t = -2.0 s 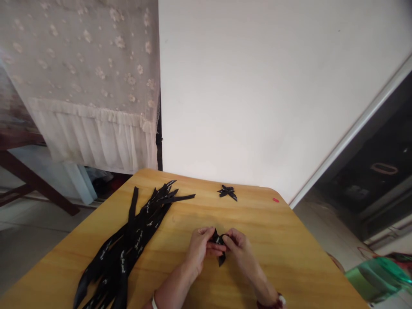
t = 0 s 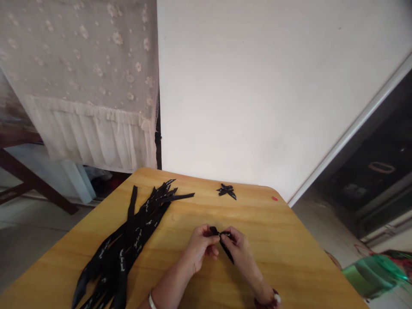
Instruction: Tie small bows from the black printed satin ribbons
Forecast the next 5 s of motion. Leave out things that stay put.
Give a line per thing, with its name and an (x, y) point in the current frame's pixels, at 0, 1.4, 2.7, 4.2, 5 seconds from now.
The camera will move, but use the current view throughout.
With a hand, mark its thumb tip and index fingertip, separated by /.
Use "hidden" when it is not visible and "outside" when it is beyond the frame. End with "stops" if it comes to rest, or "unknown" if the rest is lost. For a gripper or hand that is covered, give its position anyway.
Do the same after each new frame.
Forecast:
right hand: (221, 235)/(223, 241) (222, 233)/(222, 239) (222, 232)/(222, 239) (222, 233)/(224, 239) (229, 227)/(227, 239)

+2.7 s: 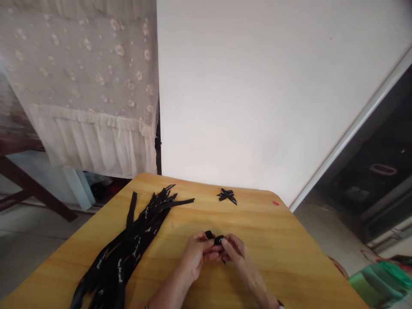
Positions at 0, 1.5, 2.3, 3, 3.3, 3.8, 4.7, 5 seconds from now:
left hand: (216, 239)/(213, 236) (221, 244)/(218, 244) (217, 239)/(212, 235) (214, 231)/(216, 238) (214, 230)/(216, 236) (219, 239)/(215, 240) (222, 243)/(221, 241) (216, 232)/(215, 238)
right hand: (222, 239)/(222, 246) (222, 240)/(224, 246) (229, 234)/(227, 245) (224, 239)/(229, 249) (225, 238)/(230, 248) (227, 236)/(228, 247) (224, 239)/(226, 247) (224, 239)/(228, 250)

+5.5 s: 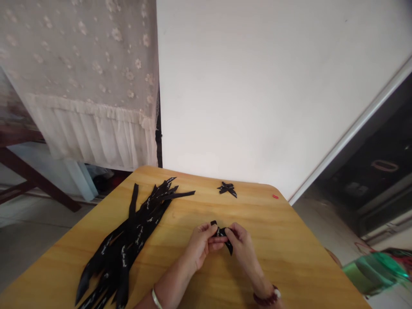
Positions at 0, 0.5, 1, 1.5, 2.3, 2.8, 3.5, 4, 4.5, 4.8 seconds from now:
black printed ribbon bow: (220, 233) (222, 230) (222, 229) (221, 231) (224, 241) (223, 241) (220, 231) (219, 232) (216, 231) (215, 231)
left hand: (219, 227)/(217, 229) (221, 233)/(219, 231) (214, 224)/(213, 220) (220, 230)/(216, 228) (227, 238)/(229, 234) (226, 236)/(227, 234) (219, 228)/(218, 227) (219, 227)/(217, 225) (213, 220)/(212, 226) (213, 220)/(211, 226)
right hand: (225, 228)/(229, 238) (224, 229)/(225, 235) (225, 228)/(227, 232) (223, 228)/(226, 237) (222, 228)/(223, 233) (221, 228)/(224, 233) (232, 219)/(224, 226) (222, 228)/(227, 238) stops

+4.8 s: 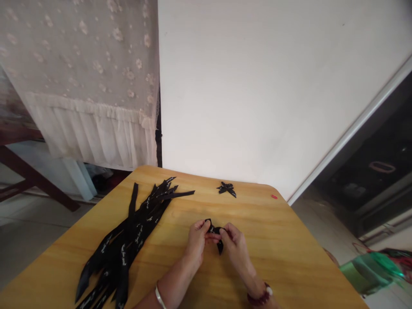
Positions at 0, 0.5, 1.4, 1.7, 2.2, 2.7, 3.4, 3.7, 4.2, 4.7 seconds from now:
left hand: (213, 219)/(211, 226) (215, 220)/(218, 225) (218, 226)/(216, 228) (220, 226)/(216, 229) (215, 222)/(213, 221) (222, 233)/(218, 231) (218, 227)/(213, 224) (217, 227)/(212, 224) (220, 230)/(219, 229) (216, 221)/(216, 226)

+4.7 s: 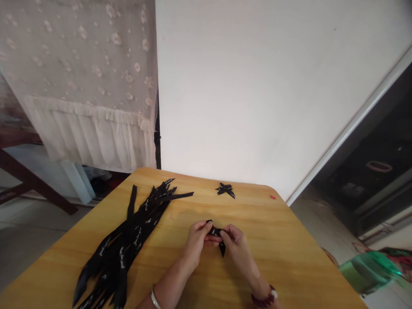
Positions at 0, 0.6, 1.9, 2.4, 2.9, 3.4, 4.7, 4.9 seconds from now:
black printed ribbon bow: (216, 233) (215, 232) (225, 251) (225, 250) (219, 232) (216, 229) (223, 247) (223, 247)
left hand: (214, 222)/(215, 228) (212, 220)/(212, 227) (224, 247)/(228, 248) (225, 247)/(228, 248) (219, 229)/(219, 229) (216, 227)/(212, 226) (226, 243)/(230, 241) (225, 245)/(230, 242)
right hand: (221, 231)/(224, 239) (221, 230)/(223, 238) (220, 236)/(222, 241) (220, 235)/(223, 240) (231, 222)/(222, 228) (224, 225)/(224, 235) (220, 234)/(220, 238) (219, 235)/(220, 240)

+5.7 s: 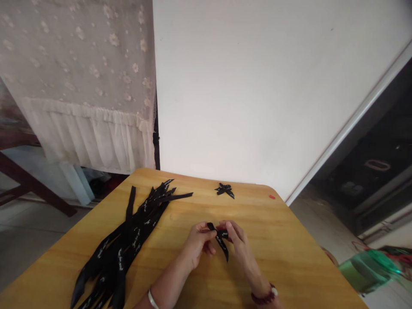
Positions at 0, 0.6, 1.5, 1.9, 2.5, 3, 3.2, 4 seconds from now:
black printed ribbon bow: (218, 234) (219, 229) (217, 231) (213, 227) (213, 226) (217, 232) stops
left hand: (219, 232)/(217, 231) (210, 220)/(212, 225) (219, 234)/(216, 231) (213, 229)/(209, 226) (213, 229)/(208, 224) (217, 232)/(213, 229) (217, 232)/(214, 230) (218, 235)/(216, 232)
right hand: (227, 224)/(220, 228) (221, 231)/(223, 236) (219, 233)/(221, 236) (222, 230)/(223, 235) (220, 233)/(219, 236) (224, 226)/(224, 235) (225, 226)/(224, 234) (219, 230)/(222, 237)

